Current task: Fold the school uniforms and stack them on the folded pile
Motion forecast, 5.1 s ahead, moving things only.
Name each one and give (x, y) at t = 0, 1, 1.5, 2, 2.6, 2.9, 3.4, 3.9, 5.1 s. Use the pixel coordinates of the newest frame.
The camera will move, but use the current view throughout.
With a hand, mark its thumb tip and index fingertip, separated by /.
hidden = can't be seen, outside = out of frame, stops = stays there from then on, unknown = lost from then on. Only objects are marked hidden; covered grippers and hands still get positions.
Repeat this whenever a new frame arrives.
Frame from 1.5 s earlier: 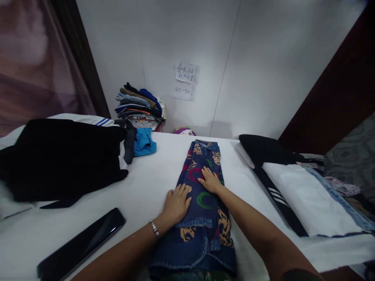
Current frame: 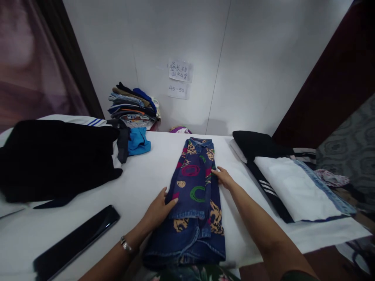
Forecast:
blue patterned denim jacket: (192, 193) (165, 203) (165, 194) (184, 192) (183, 191) (194, 192) (194, 194) (193, 193) (183, 191)
left hand: (177, 197)/(170, 187) (130, 214)/(140, 204) (131, 195)/(143, 183) (153, 170)/(161, 166) (170, 188)/(171, 178) (173, 190)/(174, 179) (149, 182)/(145, 175) (141, 179)/(127, 176) (165, 190)/(165, 180)
right hand: (210, 169)/(213, 167) (221, 158)/(221, 160) (230, 160)/(232, 156) (255, 187)/(255, 176) (218, 170)/(221, 165) (210, 169)/(212, 162) (198, 183)/(198, 174) (193, 193)/(192, 182) (214, 171)/(219, 166)

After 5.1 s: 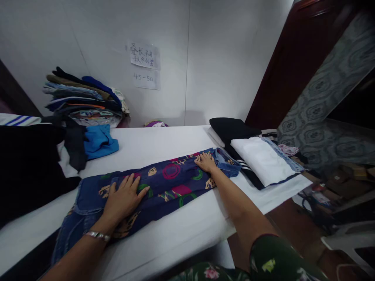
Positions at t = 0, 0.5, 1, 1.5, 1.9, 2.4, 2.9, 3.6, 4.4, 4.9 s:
blue patterned denim jacket: (164, 187) (164, 189) (176, 188) (176, 188) (175, 187) (171, 190) (174, 187) (188, 178) (179, 178) (188, 178)
left hand: (142, 191)/(141, 180) (149, 188)/(142, 178) (111, 184)/(100, 181) (102, 187)/(85, 186) (99, 183)/(92, 189) (100, 200)/(91, 188) (96, 197)/(79, 180) (167, 160)/(161, 143) (150, 172)/(148, 161) (172, 186)/(172, 174)
right hand: (195, 160)/(199, 155) (170, 177)/(170, 167) (169, 184)/(168, 175) (169, 185)/(169, 176) (169, 184)/(169, 175) (163, 186)/(161, 175) (129, 211)/(130, 192) (176, 159)/(155, 164) (172, 169)/(169, 167) (198, 167)/(194, 168)

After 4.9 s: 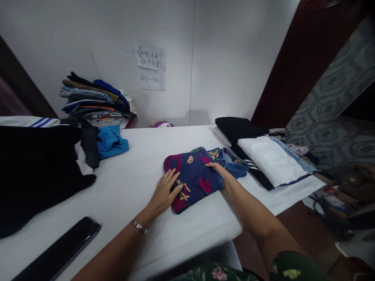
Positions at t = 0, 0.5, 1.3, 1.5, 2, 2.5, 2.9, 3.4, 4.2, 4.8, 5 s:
blue patterned denim jacket: (196, 176) (199, 175) (197, 177) (197, 177) (184, 179) (181, 183) (182, 182) (181, 183) (202, 177) (200, 177) (198, 178)
left hand: (181, 184)/(181, 172) (194, 174)/(187, 164) (186, 168)/(179, 161) (177, 163)/(166, 159) (163, 165)/(152, 155) (156, 172)/(152, 164) (156, 171)/(152, 165) (156, 172)/(152, 164) (184, 173)/(182, 165) (190, 172)/(186, 165) (190, 172)/(185, 164)
right hand: (206, 166)/(201, 167) (210, 163)/(207, 156) (195, 169)/(196, 159) (202, 162)/(203, 154) (198, 170)/(196, 160) (195, 171)/(194, 163) (192, 170)/(194, 157) (191, 172)/(193, 159) (222, 164)/(219, 152) (214, 161)/(212, 148) (198, 160)/(198, 149)

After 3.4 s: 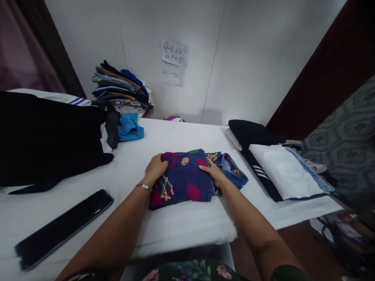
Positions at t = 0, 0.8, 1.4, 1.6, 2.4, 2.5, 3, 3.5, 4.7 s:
blue patterned denim jacket: (187, 176) (208, 174) (206, 174) (204, 174) (204, 174) (204, 175) (204, 174) (203, 173) (196, 176)
left hand: (165, 161)/(163, 154) (192, 167)/(191, 159) (197, 167)/(194, 160) (197, 168)/(193, 159) (196, 167)/(193, 159) stops
right hand: (199, 167)/(202, 155) (230, 165)/(229, 154) (222, 161)/(222, 148) (207, 157)/(208, 146) (221, 158)/(220, 155) (227, 155)/(224, 154) (240, 192)/(236, 178) (240, 182)/(235, 179) (239, 183)/(239, 182)

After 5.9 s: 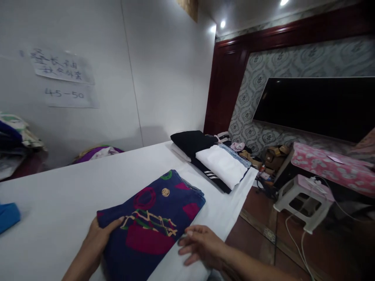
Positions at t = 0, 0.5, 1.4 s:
blue patterned denim jacket: (150, 223) (152, 220) (170, 210)
right hand: (186, 231)/(184, 234) (178, 209)/(161, 222) (171, 209)/(167, 208)

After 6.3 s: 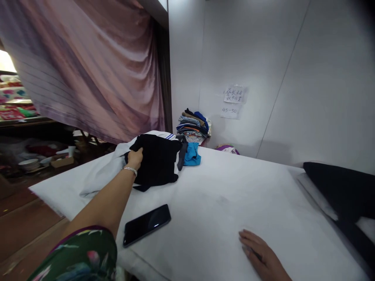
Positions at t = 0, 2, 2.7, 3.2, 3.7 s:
black and white hoodie: (144, 162) (218, 203) (217, 196) (236, 195) (236, 211)
left hand: (143, 147)/(141, 148) (298, 239)/(297, 218) (193, 142)/(197, 135) (218, 132)/(220, 120) (216, 175)/(208, 162)

